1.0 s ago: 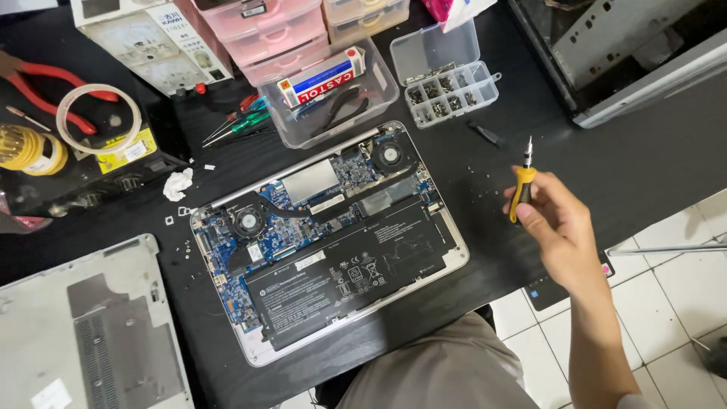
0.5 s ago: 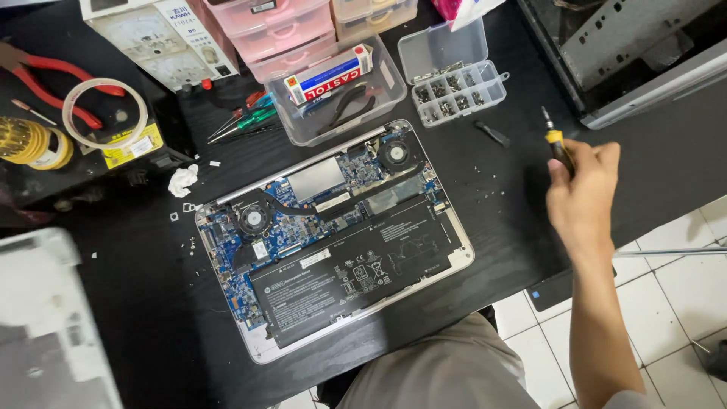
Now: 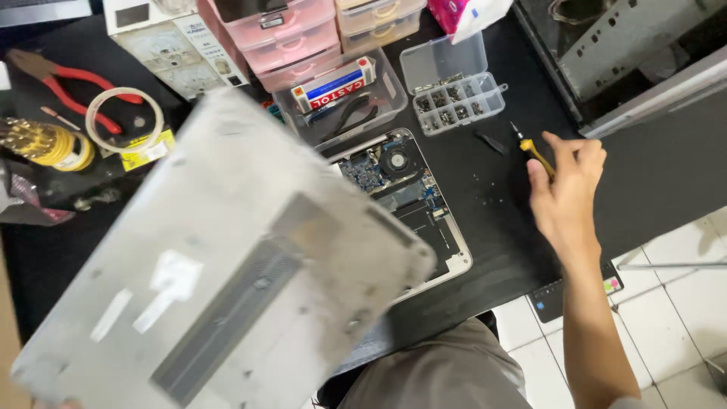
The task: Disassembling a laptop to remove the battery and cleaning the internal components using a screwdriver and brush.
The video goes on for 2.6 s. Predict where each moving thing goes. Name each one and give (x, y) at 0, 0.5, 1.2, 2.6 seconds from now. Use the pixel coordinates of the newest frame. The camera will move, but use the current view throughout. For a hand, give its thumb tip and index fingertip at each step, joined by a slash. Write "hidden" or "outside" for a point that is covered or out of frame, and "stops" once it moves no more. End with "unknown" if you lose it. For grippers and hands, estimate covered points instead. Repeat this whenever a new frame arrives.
silver laptop bottom cover: (265, 261) (326, 239) (338, 211) (327, 224)
purple and green toothbrush: hidden (160, 307) (265, 248) (393, 178)
right hand: (529, 166)/(539, 138) (422, 179)/(420, 166) (432, 173)/(427, 171) (425, 188)/(416, 182)

